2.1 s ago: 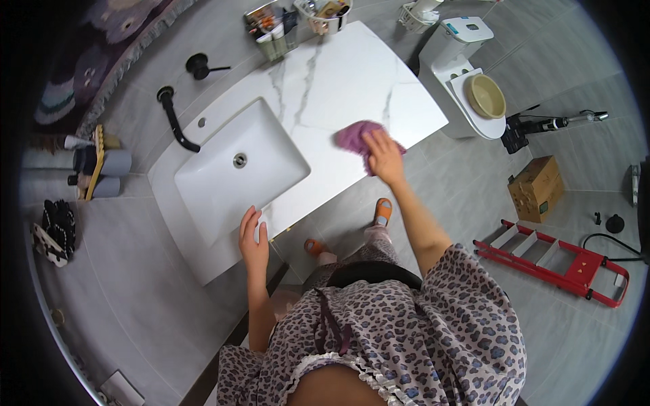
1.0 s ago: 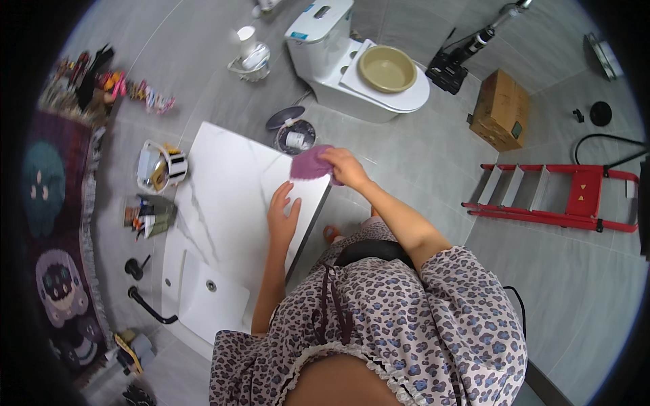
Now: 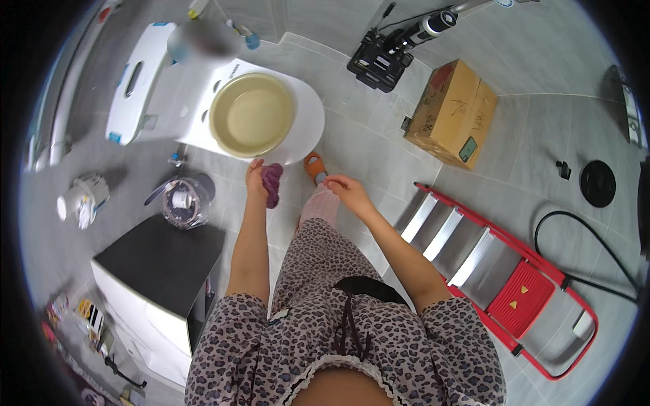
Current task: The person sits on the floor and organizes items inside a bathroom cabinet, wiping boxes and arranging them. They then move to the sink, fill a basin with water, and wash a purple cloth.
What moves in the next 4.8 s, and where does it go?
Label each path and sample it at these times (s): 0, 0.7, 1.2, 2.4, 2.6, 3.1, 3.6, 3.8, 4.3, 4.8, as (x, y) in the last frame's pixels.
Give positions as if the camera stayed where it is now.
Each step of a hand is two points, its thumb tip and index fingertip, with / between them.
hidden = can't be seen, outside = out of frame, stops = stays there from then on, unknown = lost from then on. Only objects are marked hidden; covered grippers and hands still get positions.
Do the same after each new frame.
purple cloth: (271, 184) (277, 164) (307, 168) (381, 174) (380, 172) (380, 179) (383, 194) (382, 207) (337, 260) (266, 327)
yellow plastic basin: (252, 115) (247, 116) (291, 107) (345, 114) (344, 113) (343, 123) (333, 147) (323, 170) (257, 255) (185, 346)
green smartphone: (467, 150) (467, 150) (467, 150) (474, 155) (471, 154) (471, 151) (466, 143) (459, 138) (404, 129) (272, 178)
left hand: (254, 163)/(262, 160) (252, 153)/(258, 149) (287, 156)/(286, 153) (363, 165)/(358, 165) (362, 164)/(359, 163) (362, 170)/(360, 170) (361, 187)/(358, 184) (355, 203)/(350, 199) (309, 262)/(305, 254) (239, 330)/(238, 323)
right hand: (327, 185)/(323, 180) (373, 159)/(367, 158) (403, 152)/(399, 153) (463, 162)/(469, 164) (458, 161)/(466, 162) (464, 156)/(469, 157) (461, 136)/(467, 138) (458, 132)/(463, 133) (413, 127)/(412, 118) (287, 171)/(268, 153)

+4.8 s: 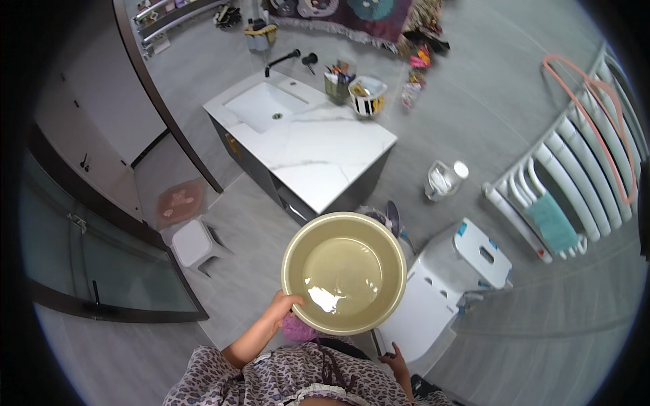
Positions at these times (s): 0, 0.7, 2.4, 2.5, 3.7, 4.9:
purple cloth: (298, 328) (249, 225) (221, 103) (222, 103) (231, 73) (231, 118)
yellow plastic basin: (343, 273) (286, 177) (251, 103) (252, 103) (246, 89) (258, 94)
green smartphone: (378, 343) hidden (320, 149) (320, 149) (320, 149) hidden
left hand: (302, 300)/(306, 297) (249, 198)/(255, 200) (240, 84)/(237, 94) (241, 83)/(237, 93) (256, 59)/(247, 67) (239, 102)/(241, 105)
right hand: (381, 357)/(394, 342) (344, 188)/(347, 167) (262, 121)/(266, 123) (261, 120)/(265, 123) (251, 119)/(247, 119) (318, 68)/(328, 80)

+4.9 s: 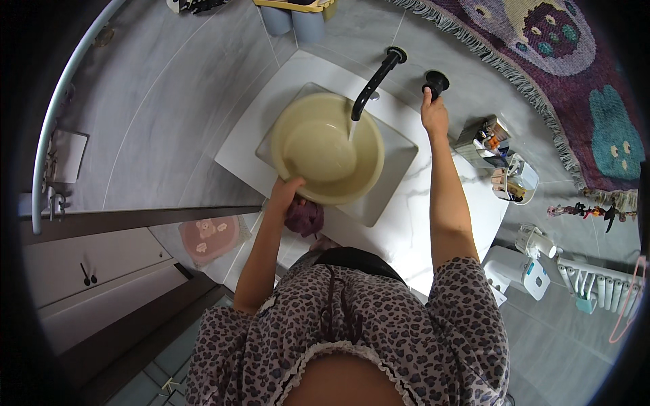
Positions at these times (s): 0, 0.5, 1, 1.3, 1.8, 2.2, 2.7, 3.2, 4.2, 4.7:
purple cloth: (304, 216) (314, 214) (320, 207) (326, 209) (301, 220) (294, 196) (319, 207) (305, 212) (292, 204) (269, 182)
yellow plastic basin: (327, 148) (342, 149) (355, 138) (367, 147) (340, 166) (325, 129) (359, 149) (332, 154) (308, 136) (308, 115)
left hand: (303, 180)/(302, 173) (314, 176)/(316, 174) (328, 163)/(329, 164) (338, 169)/(340, 173) (309, 181)/(311, 185) (295, 160)/(295, 156) (322, 169)/(326, 174) (306, 176)/(304, 176) (293, 158)/(267, 131) (321, 160)/(286, 126)
right hand: (425, 89)/(433, 104) (427, 91)/(434, 103) (428, 90)/(436, 104) (428, 90)/(435, 103) (428, 91)/(434, 103) (427, 92)/(432, 107) (432, 98)/(438, 105) (433, 94)/(434, 110) (314, 176)/(307, 181) (300, 164)/(292, 162)

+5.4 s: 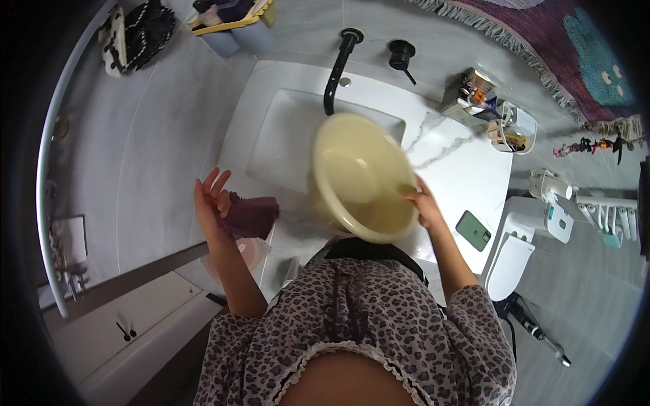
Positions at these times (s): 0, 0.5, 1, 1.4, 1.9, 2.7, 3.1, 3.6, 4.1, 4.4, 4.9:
purple cloth: (250, 215) (312, 172) (316, 169) (336, 143) (335, 147) (333, 156) (331, 147) (341, 136) (321, 129) (325, 124) (326, 134)
yellow plastic basin: (363, 179) (444, 206) stops
left hand: (198, 179)/(220, 169) (267, 131)/(281, 125) (280, 125)/(292, 121) (340, 153)/(341, 152) (337, 150)/(339, 145) (324, 144)/(336, 145) (331, 127)/(339, 130) (342, 119)/(345, 122) (334, 123)/(337, 127) (330, 114)/(332, 119) (325, 122)/(333, 122)
right hand: (406, 196)/(409, 174) (475, 226)/(492, 215) (349, 172)/(338, 157) (338, 123)/(334, 123) (344, 140)/(342, 131) (389, 103)/(389, 108) (397, 60)/(408, 78) (397, 60)/(410, 79) (349, 122)/(345, 130) (343, 129)/(334, 131) (330, 132)/(327, 124)

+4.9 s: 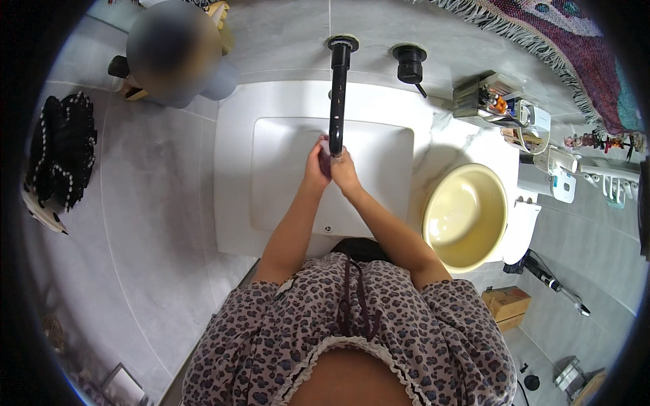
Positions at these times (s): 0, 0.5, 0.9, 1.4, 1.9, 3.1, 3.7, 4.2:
purple cloth: (325, 157) (339, 169) (321, 155) (334, 157) (328, 160) (332, 175) (338, 164) (343, 172)
left hand: (319, 142)/(328, 140) (327, 147)/(338, 146) (309, 148)/(313, 149) (330, 152)/(339, 148) (310, 150)/(304, 146) (323, 152)/(333, 156) (323, 155)/(330, 154) (328, 149)/(338, 152)
right hand: (329, 156)/(323, 147) (340, 139)/(343, 147) (338, 160)/(335, 148) (336, 156)/(342, 162) (341, 166)/(339, 162) (330, 175)/(327, 163) (344, 151)/(343, 152) (341, 147)/(353, 150)

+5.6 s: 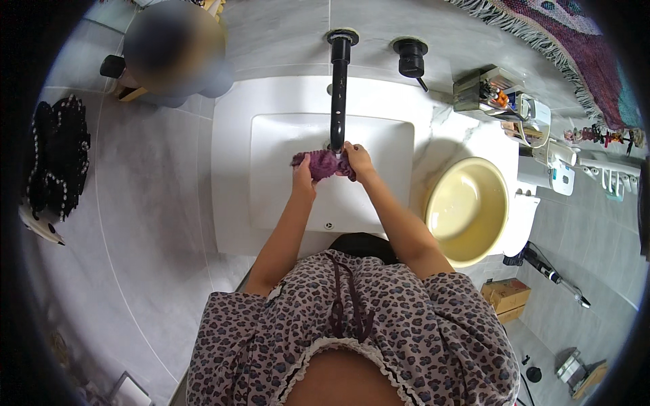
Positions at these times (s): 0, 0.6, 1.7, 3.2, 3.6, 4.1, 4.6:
purple cloth: (324, 164) (325, 157) (325, 162) hidden hidden (329, 198) (318, 204)
left hand: (310, 153)/(314, 152) (325, 131)/(339, 128) (311, 146)/(331, 148) (340, 171)/(335, 165) (337, 199)/(332, 196) (329, 216)/(322, 208) (308, 200)/(306, 194)
right hand: (345, 141)/(344, 149) (316, 176)/(318, 156) (324, 169)/(324, 155) (328, 181)/(336, 179) (337, 193)/(338, 177) (359, 174)/(352, 155) (370, 140)/(368, 147)

